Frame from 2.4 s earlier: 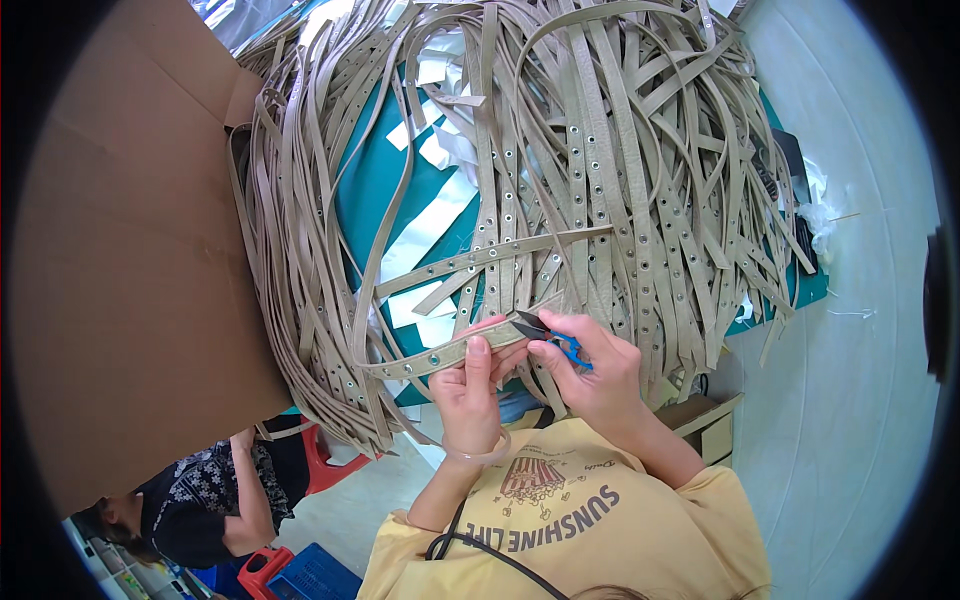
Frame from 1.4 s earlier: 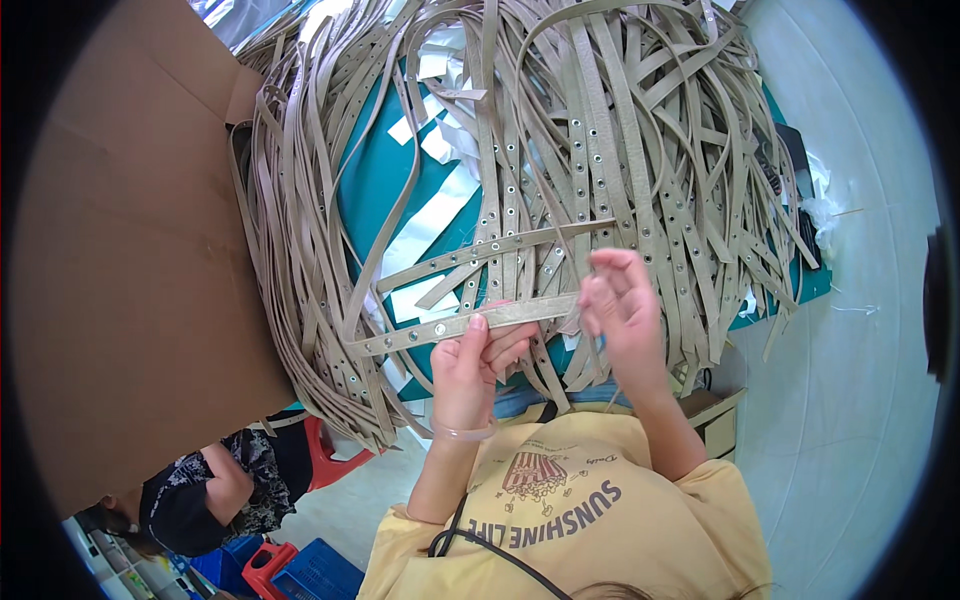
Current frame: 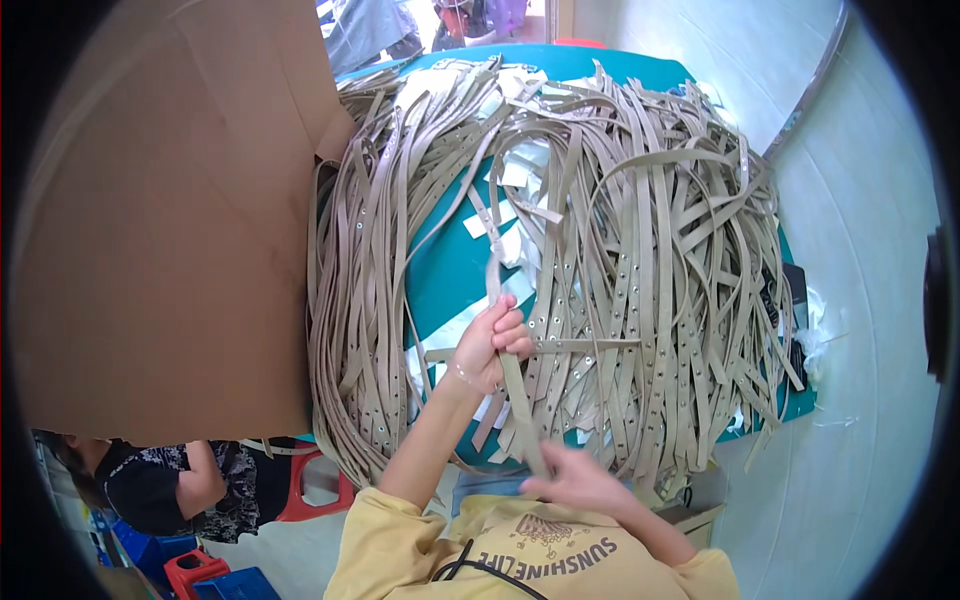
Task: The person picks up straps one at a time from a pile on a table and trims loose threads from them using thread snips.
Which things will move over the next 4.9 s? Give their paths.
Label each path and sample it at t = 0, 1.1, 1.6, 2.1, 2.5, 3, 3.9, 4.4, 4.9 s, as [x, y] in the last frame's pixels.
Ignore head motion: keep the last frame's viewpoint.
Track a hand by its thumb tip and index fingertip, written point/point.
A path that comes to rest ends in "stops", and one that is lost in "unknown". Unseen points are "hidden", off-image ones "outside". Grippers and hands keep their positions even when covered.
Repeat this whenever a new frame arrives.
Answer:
blue-handled thread snips: hidden [605, 486] [614, 389] [613, 286] hidden hidden hidden [616, 252] [592, 380]
beige strap with eyelets: [410, 315] [410, 315] [410, 315] [415, 338] [429, 347] stops
beige strap with eyelets: [519, 405] [502, 405] [538, 301] [570, 289] [529, 364] [514, 377] [519, 403] [580, 298] [552, 279]
left hand: [500, 302]/[514, 309] [412, 265]/[450, 256] [465, 222]/[468, 211] [449, 261]/[441, 261] [473, 317]/[504, 324] [440, 223]/[471, 214] [399, 212]/[417, 243] [558, 405]/[581, 398] [516, 195]/[536, 202]
right hand: [533, 464]/[535, 458] [660, 423]/[634, 429] [546, 322]/[542, 310] [553, 216]/[544, 222] [497, 305]/[491, 327] [538, 444]/[531, 463] [532, 454]/[522, 471] [596, 148]/[571, 173] [545, 316]/[531, 335]

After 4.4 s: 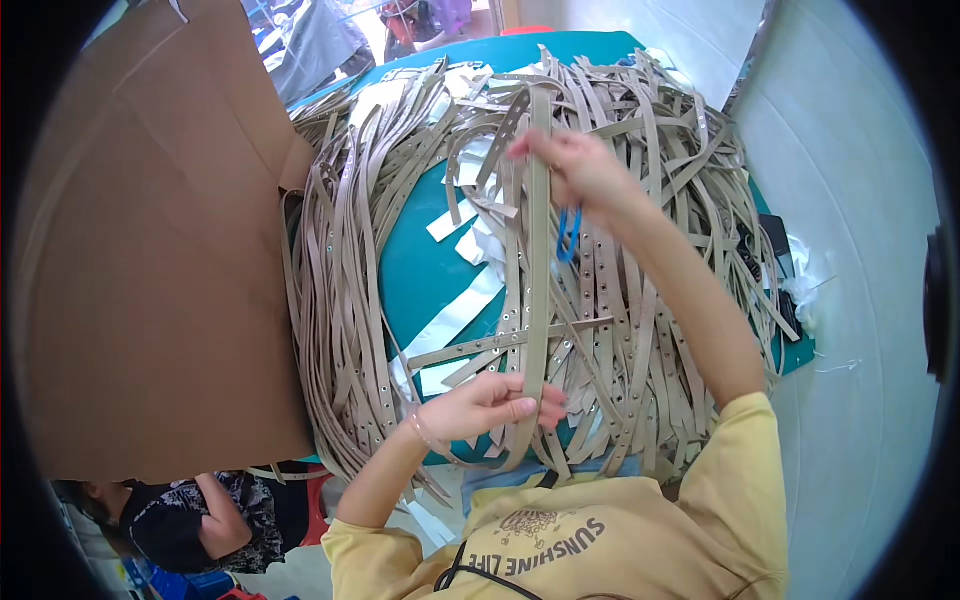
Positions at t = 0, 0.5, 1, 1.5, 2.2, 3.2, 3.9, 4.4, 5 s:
blue-handled thread snips: [569, 232] [562, 365] [570, 304] [593, 358] [570, 498] [555, 363] stops
beige strap with eyelets: [537, 285] [507, 270] [533, 159] [571, 171] [515, 161] [512, 179] [515, 186] stops
left hand: [533, 394]/[558, 384] [459, 194]/[483, 197] [540, 342]/[574, 358] [532, 354]/[535, 349] [532, 358]/[526, 334] [517, 370]/[530, 358] [520, 383]/[534, 363] stops
right hand: [530, 133]/[511, 162] [504, 308]/[495, 328] [533, 208]/[515, 233] [607, 251]/[572, 272] [559, 436]/[536, 453] [555, 373]/[548, 357] [557, 375]/[557, 352] stops

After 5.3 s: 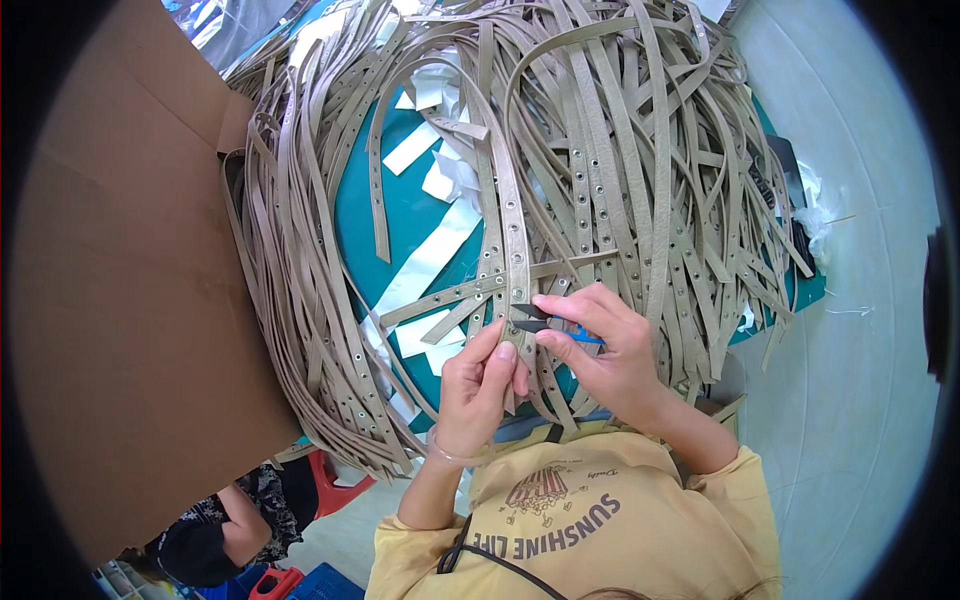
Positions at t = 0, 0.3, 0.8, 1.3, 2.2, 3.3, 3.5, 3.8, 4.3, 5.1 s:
blue-handled thread snips: [552, 324] [550, 326] [591, 301] [502, 205] [551, 344] [706, 152] [807, 244] [900, 266] hidden hidden
beige strap with eyelets: [482, 93] [482, 95] [483, 91] [474, 85] [477, 94] [484, 52] [550, 105] [649, 64] [576, 275] hidden
left hand: [509, 345]/[525, 317] [511, 347]/[528, 319] [506, 350]/[520, 323] [517, 332]/[490, 382] [491, 338]/[520, 331] [528, 279]/[524, 262] [376, 193]/[352, 175] [441, 100]/[451, 154] outside [359, 258]/[339, 252]
right hand: [549, 338]/[547, 301] [548, 341]/[548, 306] [561, 307]/[562, 280] [478, 232]/[460, 238] [549, 355]/[550, 318] [663, 170]/[670, 167] [786, 249]/[792, 251] [890, 291]/[867, 290] [820, 303]/[806, 278] [416, 192]/[411, 166]

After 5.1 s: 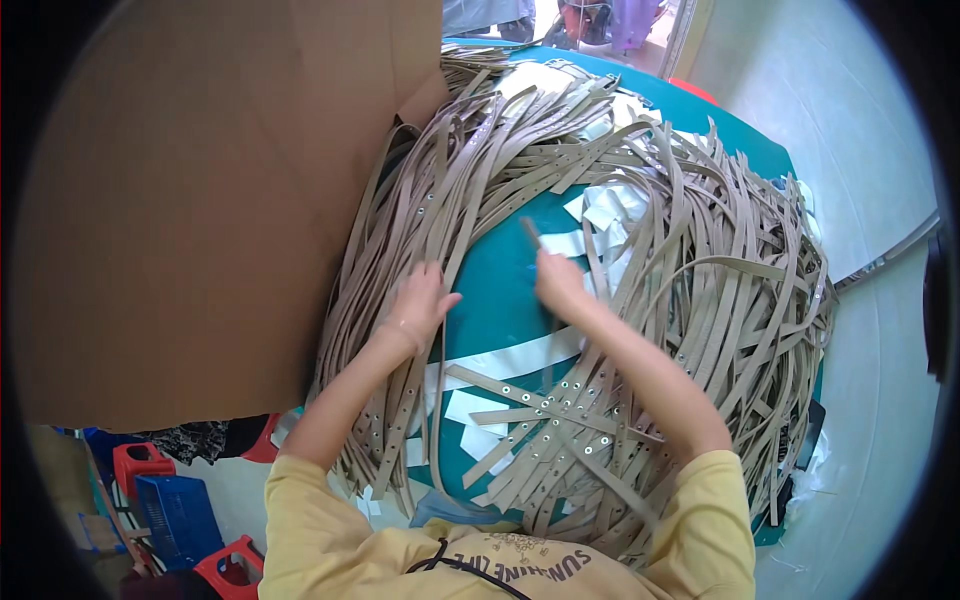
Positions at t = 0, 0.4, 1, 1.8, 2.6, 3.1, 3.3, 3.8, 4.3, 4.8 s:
blue-handled thread snips: hidden hidden [552, 360] [716, 322] [649, 432] [655, 446] [629, 454] [619, 452] [600, 474] [592, 473]
beige strap with eyelets: [607, 480] [576, 459] [559, 422] [496, 409] [549, 427] [565, 411] [557, 405] [559, 420] stops
left hand: [458, 309]/[444, 289] [441, 249]/[447, 258] [505, 237]/[510, 209] [562, 343]/[572, 353] [559, 471]/[571, 479] [568, 462]/[578, 459] [566, 453]/[580, 441] [565, 466]/[584, 436] [557, 455]/[580, 451] [554, 462]/[574, 440]
right hand: [534, 287]/[545, 263] [548, 235]/[570, 238] [526, 374]/[520, 380] [687, 322]/[658, 317] [617, 432]/[606, 427] [613, 444]/[634, 414] [618, 458]/[636, 433] [609, 456]/[625, 440] [591, 479]/[612, 463] [586, 479]/[608, 463]

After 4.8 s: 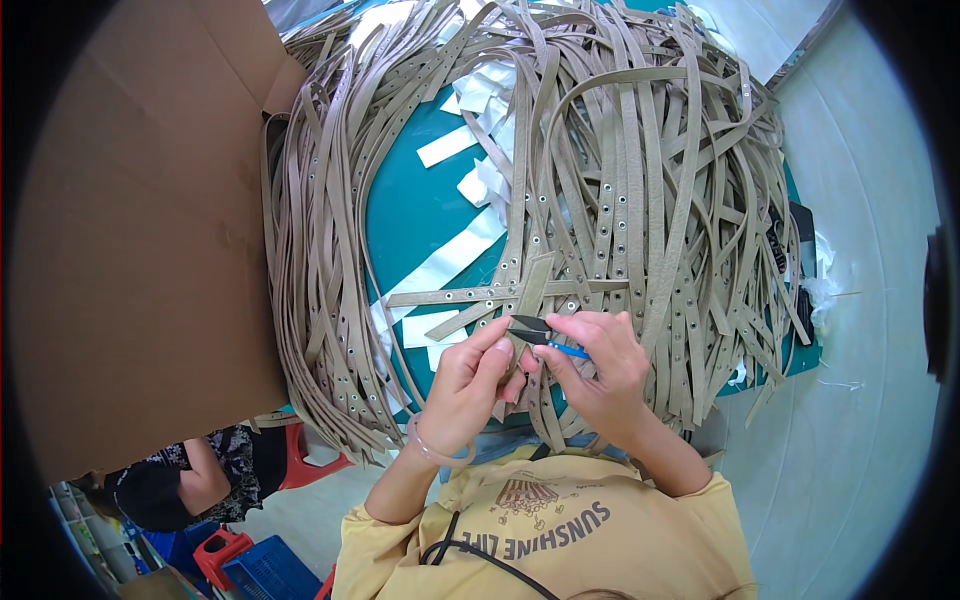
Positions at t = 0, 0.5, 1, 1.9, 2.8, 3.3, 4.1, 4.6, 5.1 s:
blue-handled thread snips: [549, 339] [555, 333] [560, 326] [588, 313] [576, 322] [617, 295] [577, 319] [583, 324] [572, 327]
beige strap with eyelets: [526, 307] [522, 325] [522, 329] [510, 302] [524, 311] [525, 311] [517, 304] [513, 310] [514, 312]
left hand: [505, 344]/[522, 313] [507, 342]/[530, 317] [507, 342]/[538, 330] [503, 327]/[527, 310] [508, 335]/[534, 310] [503, 330]/[539, 319] [497, 327]/[520, 323] stops
right hand: [548, 349]/[559, 320] [547, 345]/[558, 319] [549, 337]/[556, 316] [583, 325]/[594, 292] [568, 334]/[579, 305] [593, 298]/[601, 274] [580, 334]/[586, 296] [582, 341]/[587, 305] [578, 343]/[581, 306]

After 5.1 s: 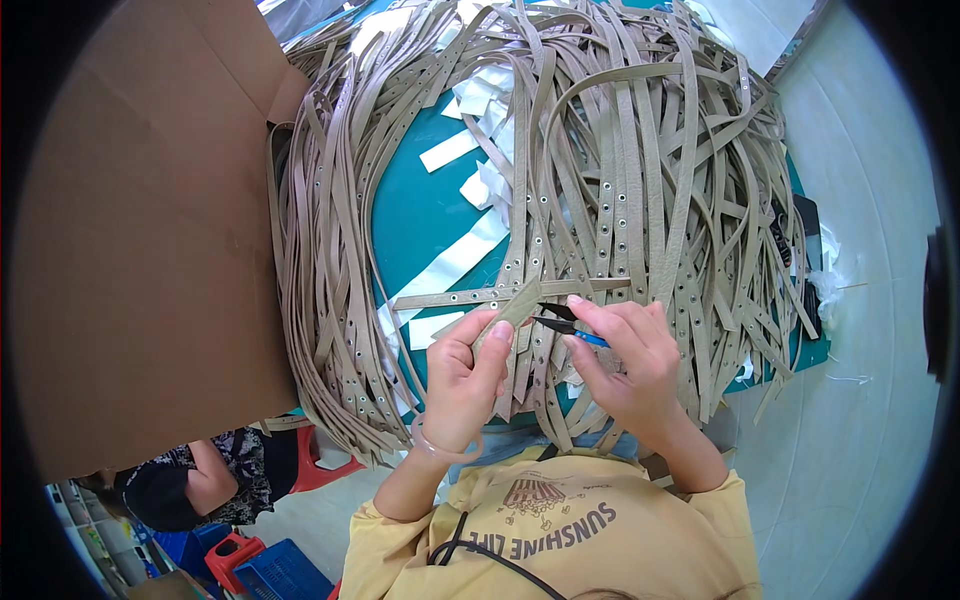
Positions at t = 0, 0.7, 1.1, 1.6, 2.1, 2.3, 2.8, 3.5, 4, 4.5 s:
blue-handled thread snips: [571, 325] [572, 324] [580, 331] [567, 334] [564, 332] [570, 334] [565, 332] [616, 221] [533, 255] [646, 28]
beige strap with eyelets: [514, 312] [512, 313] [517, 311] [516, 313] [517, 313] [517, 313] [514, 315] [504, 307] [496, 327] [523, 232]
left hand: [506, 325]/[522, 317] [505, 325]/[524, 322] [507, 324]/[527, 323] [506, 324]/[524, 326] [505, 326]/[523, 323] [506, 328]/[521, 325] [504, 328]/[523, 322] [483, 315]/[498, 355] [495, 318]/[476, 356] [447, 324]/[489, 369]
right hand: [578, 342]/[579, 305] [565, 341]/[565, 304] [580, 339]/[583, 303] [568, 348]/[569, 311] [569, 348]/[567, 316] [568, 349]/[567, 313] [565, 346]/[564, 315] [553, 254]/[540, 255] [520, 250]/[511, 257] [599, 40]/[612, 57]

